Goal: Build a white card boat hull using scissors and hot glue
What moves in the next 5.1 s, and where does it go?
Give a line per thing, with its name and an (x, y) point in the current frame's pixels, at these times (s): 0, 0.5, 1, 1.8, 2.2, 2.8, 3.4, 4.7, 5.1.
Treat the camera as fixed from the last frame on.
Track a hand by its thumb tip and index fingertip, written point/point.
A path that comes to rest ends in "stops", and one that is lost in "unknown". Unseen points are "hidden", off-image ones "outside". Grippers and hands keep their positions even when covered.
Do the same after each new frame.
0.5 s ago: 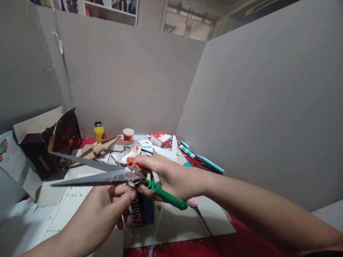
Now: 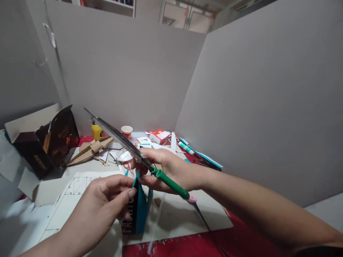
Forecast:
large scissors with green and orange handles: (147, 164) (184, 175) (160, 194) (166, 186) (155, 191) (156, 190) (157, 193) (154, 191) (153, 194)
white card boat hull with teal printed outside: (135, 204) (126, 193) (122, 188) (115, 171) (115, 172) (114, 174) (115, 185) (132, 197) (127, 204)
left hand: (140, 189)/(144, 188) (123, 170)/(121, 173) (116, 165)/(116, 164) (104, 152)/(100, 150) (106, 158)/(103, 156) (109, 164)/(107, 162) (112, 165)/(109, 163) (120, 169)/(113, 166) (118, 171)/(112, 167)
right hand: (144, 180)/(141, 173) (164, 181)/(169, 176) (159, 212)/(166, 210) (169, 212)/(177, 203) (154, 209)/(168, 211) (159, 211)/(173, 210) (158, 210)/(171, 204) (152, 206)/(164, 203) (151, 213)/(166, 212)

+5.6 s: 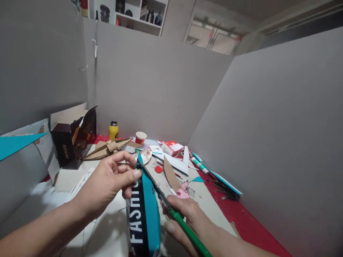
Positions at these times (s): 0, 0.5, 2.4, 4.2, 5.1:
large scissors with green and orange handles: (163, 198) (165, 204) (181, 208) (170, 210) (158, 204)
white card boat hull with teal printed outside: (143, 211) (143, 211) (130, 156) (128, 146) (123, 150)
left hand: (144, 170)/(135, 169) (147, 171)/(136, 170) (124, 171)/(134, 164) (128, 191)/(149, 174) (136, 175)/(140, 172)
right hand: (162, 223)/(170, 224) (162, 221)/(161, 223) (187, 237)/(185, 229) (177, 249)/(180, 248) (154, 219)/(164, 230)

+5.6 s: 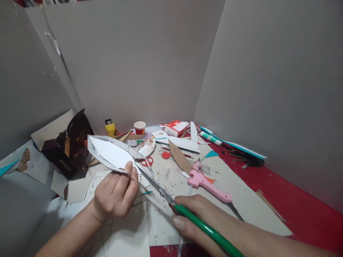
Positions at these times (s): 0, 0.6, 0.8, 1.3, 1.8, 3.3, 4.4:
large scissors with green and orange handles: (168, 198) (166, 199) (167, 201) (162, 195) (159, 193) (190, 202) (206, 156)
white card boat hull with teal printed outside: (114, 155) (112, 153) (112, 153) (113, 154) (113, 154) (127, 176) (139, 177)
left hand: (133, 177)/(137, 173) (132, 178)/(137, 173) (130, 177)/(135, 173) (135, 178)/(139, 173) (134, 177)/(138, 171) (117, 156)/(117, 155) (127, 179)/(135, 176)
right hand: (169, 216)/(185, 229) (166, 220)/(182, 228) (169, 224)/(183, 228) (160, 214)/(175, 220) (157, 208)/(169, 214) (202, 214)/(211, 229) (209, 157)/(212, 160)

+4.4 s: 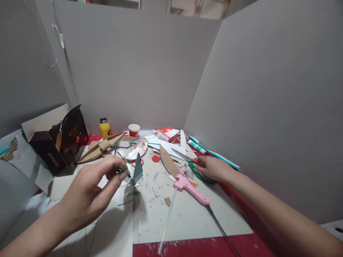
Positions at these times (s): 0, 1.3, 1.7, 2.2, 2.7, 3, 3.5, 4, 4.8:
white card boat hull with teal printed outside: (133, 173) (142, 221) (147, 218) (150, 220) (152, 218) (142, 186) (137, 194) (137, 169) (134, 174)
left hand: (121, 175)/(129, 172) (147, 194)/(138, 197) (149, 207)/(142, 203) (146, 208)/(145, 207) (144, 208)/(143, 209) (138, 188)/(141, 186) (134, 194)/(142, 188) (123, 166)/(125, 162) (136, 172)/(133, 178)
right hand: (194, 164)/(197, 166) (147, 212)/(156, 212) (152, 212)/(152, 211) (153, 210)/(153, 208) (153, 211)/(158, 208) (146, 198)/(151, 194) (138, 193)/(146, 193) (140, 170)/(141, 171) (134, 178)/(138, 180)

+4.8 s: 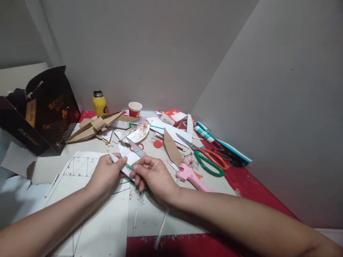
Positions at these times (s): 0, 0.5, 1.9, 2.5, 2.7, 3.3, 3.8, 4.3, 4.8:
white card boat hull with teal printed outside: (131, 161) (139, 179) (139, 185) (147, 205) (149, 207) (151, 209) (152, 206) (149, 203) (147, 201)
left hand: (134, 159)/(129, 166) (137, 163)/(132, 169) (139, 169)/(142, 161) (143, 170)/(147, 160) (142, 168)/(152, 168) (143, 172)/(145, 179) (145, 175)/(148, 167) (135, 161)/(137, 158) (138, 165)/(139, 156)
right hand: (130, 166)/(135, 168) (140, 176)/(132, 170) (167, 133)/(165, 135) (143, 163)/(135, 165) (143, 163)/(142, 175) (146, 164)/(142, 167) (145, 173)/(140, 164) (145, 169)/(144, 160) (144, 168)/(140, 159)

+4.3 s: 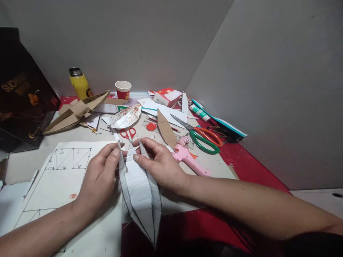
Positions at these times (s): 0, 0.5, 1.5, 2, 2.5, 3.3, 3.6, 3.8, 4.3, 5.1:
white card boat hull with teal printed outside: (140, 191) (139, 190) (131, 196) (134, 198) (128, 196) (122, 188) (120, 185) (123, 188) (123, 194) (126, 196)
pink hot glue gun: (186, 157) (186, 157) (186, 157) (186, 157) (186, 157) (186, 157) (186, 157) (186, 155) (199, 146) (158, 137)
left hand: (121, 148)/(125, 145) (126, 153)/(127, 142) (126, 150)/(128, 144) (127, 150)/(130, 144) (123, 149)/(127, 142) (118, 145)/(125, 142) (118, 147)/(126, 144) (122, 146)/(129, 143) (120, 148)/(129, 144) (128, 150)/(133, 156)
right hand: (135, 156)/(133, 146) (134, 155)/(128, 145) (129, 149)/(125, 159) (133, 147)/(130, 161) (128, 145)/(117, 150) unknown

